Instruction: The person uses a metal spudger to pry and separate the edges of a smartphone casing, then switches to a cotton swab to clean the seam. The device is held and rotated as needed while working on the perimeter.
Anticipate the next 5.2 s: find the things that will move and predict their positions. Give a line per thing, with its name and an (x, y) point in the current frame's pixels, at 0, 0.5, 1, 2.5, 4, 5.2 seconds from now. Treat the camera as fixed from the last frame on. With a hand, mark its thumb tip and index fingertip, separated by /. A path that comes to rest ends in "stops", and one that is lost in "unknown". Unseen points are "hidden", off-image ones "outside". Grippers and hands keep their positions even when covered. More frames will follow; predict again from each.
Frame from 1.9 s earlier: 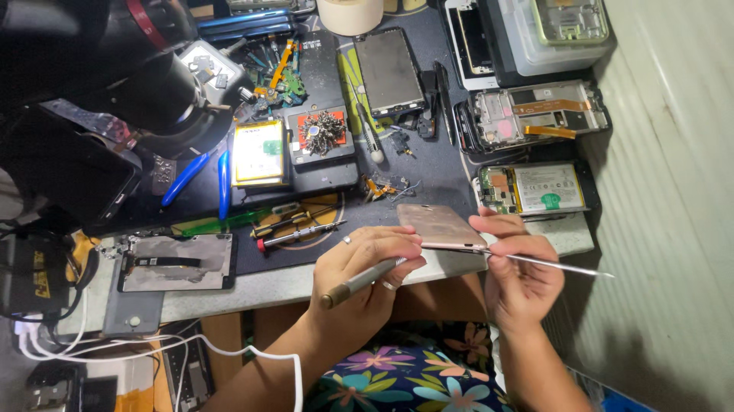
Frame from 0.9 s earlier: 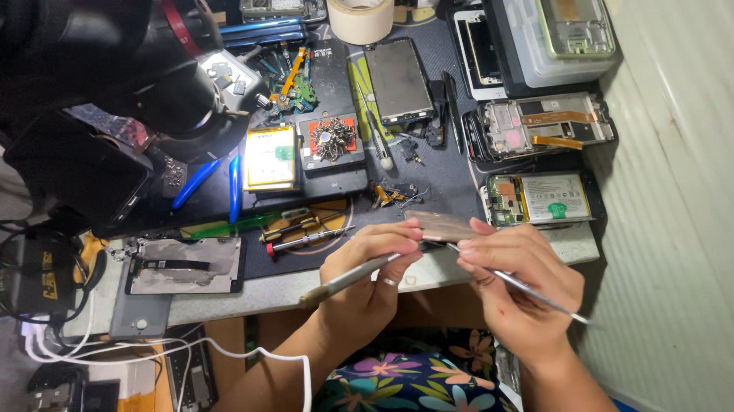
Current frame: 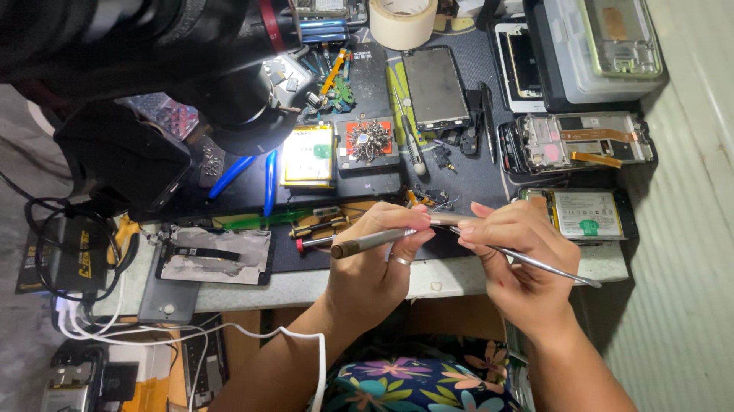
gold smartphone: (447, 221) (448, 220) (451, 203) (447, 194) (449, 203) (456, 237)
thin metal spudger: (525, 259) (531, 261) (513, 210) (510, 203) (520, 233) (548, 308)
metal craft knife with brass end: (376, 240) (379, 246) (431, 157) (424, 177) (358, 232) (424, 324)
left hand: (426, 230)/(420, 219) (426, 232)/(421, 224) (431, 194)/(427, 182) (419, 194)/(417, 182) (405, 208)/(411, 202) (424, 263)/(431, 255)
right hand: (464, 230)/(470, 232) (466, 231)/(473, 230) (467, 199)/(472, 198) (459, 194)/(466, 191) (477, 210)/(482, 208) (481, 265)/(493, 262)

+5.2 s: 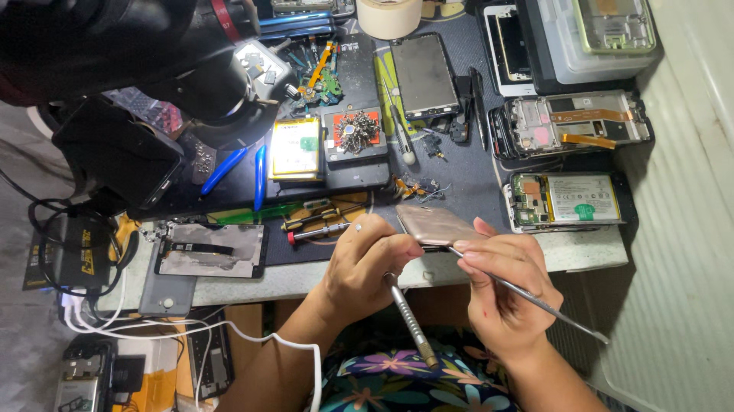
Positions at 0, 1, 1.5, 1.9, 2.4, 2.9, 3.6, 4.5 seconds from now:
gold smartphone: (438, 227) (469, 227) (491, 234) (491, 227) (496, 201) (483, 194) (432, 179) (437, 196)
thin metal spudger: (530, 296) (615, 261) (641, 276) (649, 266) (642, 249) (641, 229) (467, 173) (471, 168)
metal craft knife with brass end: (407, 315) (341, 248) (412, 294) (433, 288) (473, 238) (471, 226) (405, 192) (408, 196)
left hand: (408, 254)/(413, 245) (407, 234)/(406, 232) (422, 251)/(429, 232) (439, 240)/(438, 218) (459, 234)/(451, 155) (457, 234)/(458, 154) (444, 229)/(425, 181) (436, 249)/(435, 204)
right hand: (464, 254)/(474, 251) (541, 244)/(556, 245) (574, 259)/(588, 259) (583, 252)/(598, 250) (569, 214)/(589, 219) (576, 198)/(595, 199) (440, 207)/(441, 181) (435, 220)/(446, 174)

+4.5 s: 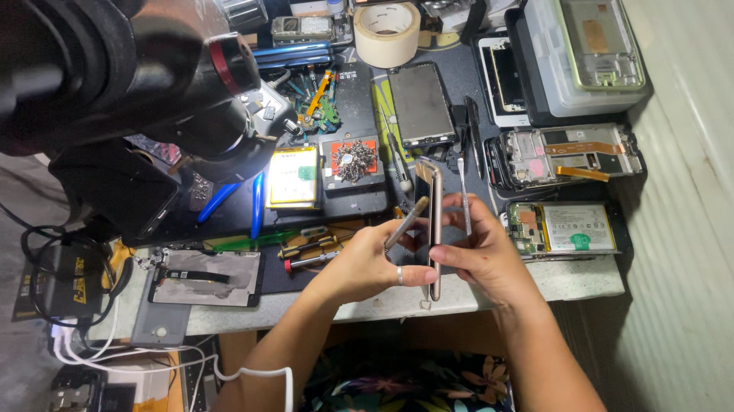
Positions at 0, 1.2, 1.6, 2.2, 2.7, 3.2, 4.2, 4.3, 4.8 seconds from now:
gold smartphone: (432, 227) (446, 222) (445, 222) (445, 220) (444, 225) (449, 221) (463, 220) stops
thin metal spudger: (466, 200) (475, 209) (477, 211) (476, 209) (477, 209) (482, 210) hidden hidden hidden
metal craft knife with brass end: (404, 227) (409, 212) (411, 212) (410, 208) (408, 213) (412, 205) (443, 189) stops
left hand: (432, 281)/(431, 233) (436, 265)/(436, 231) (436, 266)/(438, 233) (434, 260)/(440, 233) (434, 265)/(439, 234) (437, 260)/(445, 236) (458, 241)/(431, 201) stops
right hand: (431, 251)/(441, 204) (448, 233)/(454, 199) (450, 235)/(456, 200) (449, 229)/(456, 201) (449, 234)/(457, 203) (452, 232)/(464, 204) (482, 218)/(470, 211) stops

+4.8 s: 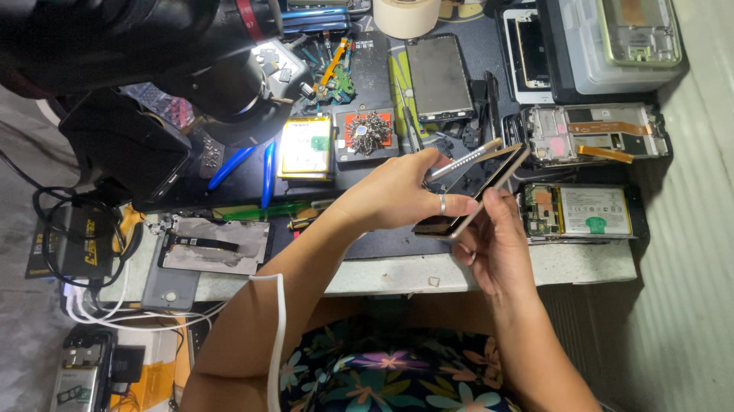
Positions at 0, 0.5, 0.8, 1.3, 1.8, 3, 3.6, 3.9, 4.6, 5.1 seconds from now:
gold smartphone: (476, 192) (469, 192) (454, 217) (455, 228) (450, 222) (450, 229) (485, 215) (467, 220) (460, 215) (456, 205)
thin metal spudger: hidden (496, 186) (540, 178) (527, 194) (526, 190) (568, 278) (529, 229) (528, 214) (539, 209) (539, 197)
metal craft knife with brass end: (459, 162) (430, 165) (416, 177) (429, 182) (406, 172) (425, 327) (429, 297) (420, 249) (426, 221) (334, 205)
left hand: (472, 209)/(442, 171) (449, 218)/(437, 162) (426, 243)/(426, 176) (426, 242)/(431, 174) (407, 222)/(401, 177) (401, 270)/(415, 253) (426, 255)/(411, 219) (412, 249)/(421, 226) (399, 223)/(419, 198) (353, 210)/(371, 228)
right hand: (493, 189)/(480, 189) (483, 197)/(484, 182) (505, 187)/(525, 169) (488, 208)/(512, 184) (484, 206)/(508, 186) (540, 264)/(528, 273) (487, 239)/(508, 225) (481, 238)/(502, 215) (494, 221)/(500, 214) (498, 204)/(499, 203)

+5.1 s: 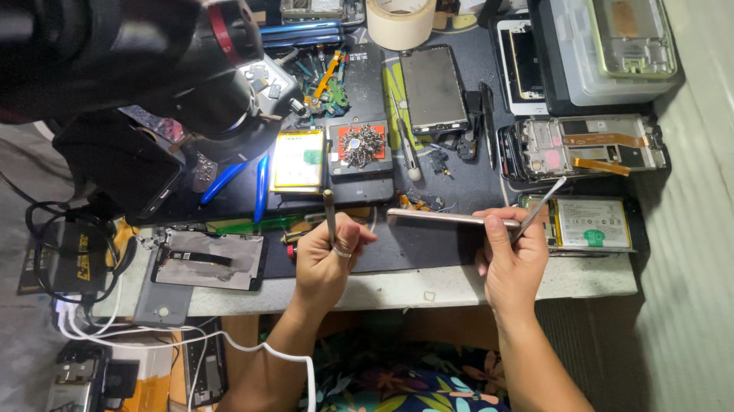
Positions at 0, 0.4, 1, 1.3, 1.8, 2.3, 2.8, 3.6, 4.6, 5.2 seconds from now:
gold smartphone: (453, 220) (451, 220) (451, 220) (453, 218) (475, 220) (452, 217) (455, 214) (453, 216) (452, 220) (447, 221)
thin metal spudger: (536, 212) (531, 209) (528, 208) (529, 211) (531, 216) (531, 214) (526, 204) (518, 209) stops
metal craft knife with brass end: (331, 221) (356, 216) (335, 230) (361, 230) (396, 259) (388, 273) (401, 272) (398, 286) (388, 299) (386, 263)
left hand: (350, 226)/(369, 243) (351, 236)/(358, 234) (357, 239)/(357, 229) (397, 234)/(377, 216) (435, 236)/(431, 226) (412, 239)/(413, 233) (419, 240)/(426, 223) (417, 247)/(425, 233) (410, 244)/(405, 241) (379, 267)/(372, 257)
right hand: (495, 219)/(496, 217) (492, 213)/(497, 210) (489, 211)/(498, 206) (487, 217)/(497, 207) (485, 223)/(494, 213) (480, 221)/(494, 211) (478, 208)/(496, 199) (475, 212)/(494, 200) (479, 212)/(493, 207) (479, 216)/(494, 206)

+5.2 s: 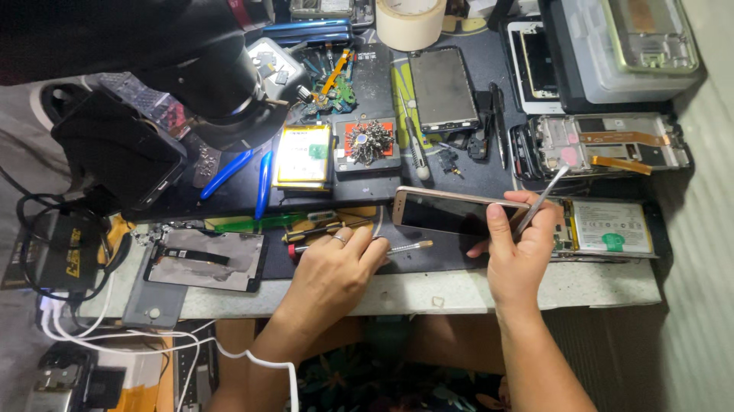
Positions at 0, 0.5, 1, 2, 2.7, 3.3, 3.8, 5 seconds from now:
gold smartphone: (459, 213) (462, 214) (440, 212) (458, 217) (460, 216) (454, 207) (449, 209) (449, 201)
thin metal spudger: (539, 203) (540, 202) (487, 210) (361, 229) (374, 224) (392, 167) (348, 232) (384, 253)
metal craft knife with brass end: (392, 251) (409, 238) (398, 242) (398, 242) (398, 242) (398, 242) (398, 242) hidden
left hand: (384, 261)/(377, 250) (411, 239)/(400, 235) (571, 189)/(551, 184) (414, 213)/(406, 204) (417, 212)/(410, 205) (418, 180)/(405, 167) (391, 202)/(385, 198) (420, 217)/(418, 208)
right hand: (494, 206)/(511, 196) (494, 207)/(509, 197) (493, 218)/(526, 185) (483, 215)/(498, 198) (448, 234)/(470, 204) (441, 229)/(467, 198) (439, 230)/(470, 189) (435, 223)/(468, 186)

